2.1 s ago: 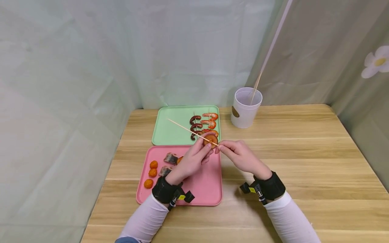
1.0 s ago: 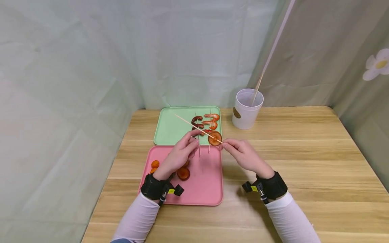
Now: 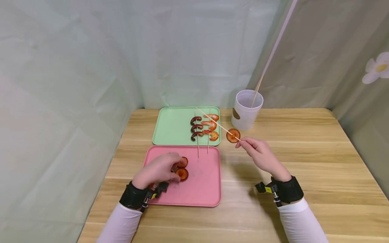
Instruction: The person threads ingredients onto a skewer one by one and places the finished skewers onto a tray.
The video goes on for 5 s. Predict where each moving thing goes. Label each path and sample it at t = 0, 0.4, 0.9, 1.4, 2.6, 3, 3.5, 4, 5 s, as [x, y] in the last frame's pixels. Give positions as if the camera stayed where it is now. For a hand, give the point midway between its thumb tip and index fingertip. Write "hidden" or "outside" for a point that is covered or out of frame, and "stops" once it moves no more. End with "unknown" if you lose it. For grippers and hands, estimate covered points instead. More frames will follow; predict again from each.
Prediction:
bamboo skewer: [219, 125] [217, 128] [216, 128] [216, 128] [213, 137] [209, 142] [209, 143] [206, 143] [199, 144]
brown mushroom cap: [233, 136] [231, 137] [230, 138] [231, 137] [229, 144] [228, 147] [227, 148] [225, 150] [215, 151]
brown mushroom cap: [182, 174] [182, 174] [181, 176] [182, 175] [176, 134] [178, 133] [177, 133] [181, 136] [202, 146]
left hand: [175, 174] [177, 175] [177, 177] [177, 177] [172, 128] [173, 127] [172, 127] [175, 128] [198, 143]
right hand: [233, 146] [231, 146] [231, 147] [231, 146] [231, 152] [231, 154] [230, 156] [228, 157] [217, 160]

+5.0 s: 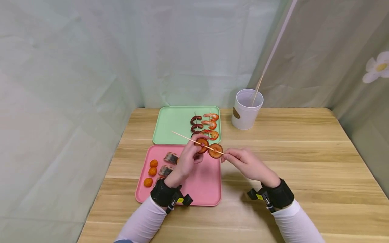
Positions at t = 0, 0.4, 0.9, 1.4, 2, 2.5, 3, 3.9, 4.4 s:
bamboo skewer: [199, 143] [199, 143] [204, 141] [211, 134] [215, 134] [216, 134] [215, 133] [211, 135] [209, 138]
brown mushroom cap: [215, 151] [216, 150] [219, 147] [227, 141] [230, 140] [230, 140] [230, 140] [228, 141] [227, 145]
brown mushroom cap: [202, 145] [202, 144] [205, 143] [213, 136] [215, 135] [216, 134] [216, 135] [214, 136] [212, 140]
brown mushroom cap: [182, 161] [182, 161] [182, 161] [182, 161] [183, 161] [185, 157] [189, 151] [187, 134] [178, 128]
left hand: [198, 143] [198, 141] [195, 138] [181, 151] [178, 163] [180, 157] [185, 152] [183, 133] [174, 126]
right hand: [217, 159] [217, 158] [221, 154] [228, 150] [231, 148] [232, 148] [231, 148] [229, 150] [230, 152]

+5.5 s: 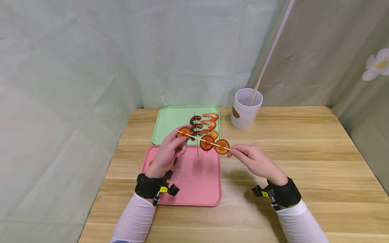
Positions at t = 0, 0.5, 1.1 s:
bamboo skewer: [204, 141] [200, 139] [196, 126]
brown mushroom cap: [222, 146] [215, 146] [203, 135]
brown mushroom cap: [207, 142] [201, 141] [195, 126]
brown mushroom cap: [184, 134] [189, 135] [190, 118]
left hand: [182, 132] [184, 132] [159, 124]
right hand: [224, 155] [218, 155] [200, 145]

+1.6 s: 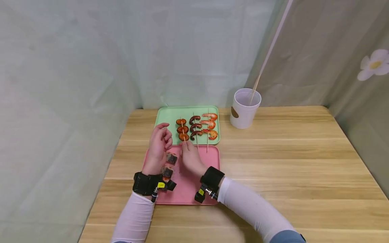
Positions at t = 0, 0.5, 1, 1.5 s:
right hand: [175, 143] [172, 139] [171, 145] [179, 153]

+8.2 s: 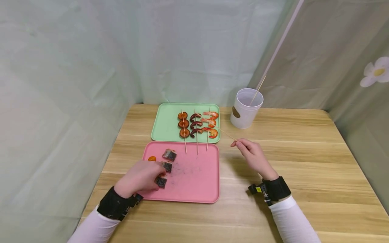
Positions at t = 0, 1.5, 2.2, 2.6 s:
bamboo skewer: [215, 129] [212, 132] [211, 134] [209, 134]
dark-skinned fish chunk: [160, 182] [185, 120] [188, 120] [195, 122]
left hand: [153, 184] [176, 116] [179, 115] [186, 122]
right hand: [229, 144] [230, 149] [228, 150] [225, 151]

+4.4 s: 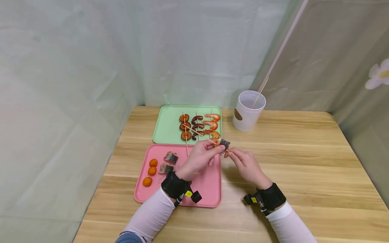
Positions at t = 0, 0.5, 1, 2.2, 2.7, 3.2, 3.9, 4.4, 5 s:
bamboo skewer: [205, 137] [207, 135] [211, 133] [212, 134] [212, 134] [212, 134] [213, 133] [214, 134] [209, 139]
dark-skinned fish chunk: [167, 169] [167, 169] [167, 169] [168, 169] [168, 169] [167, 165] [170, 151] [175, 123] [182, 123]
left hand: [219, 146] [213, 143] [185, 146] [160, 171] [161, 171] [160, 170] [166, 152] [168, 125] [172, 128]
right hand: [221, 155] [222, 153] [225, 152] [226, 151] [226, 151] [228, 151] [228, 151] [230, 152] [229, 155]

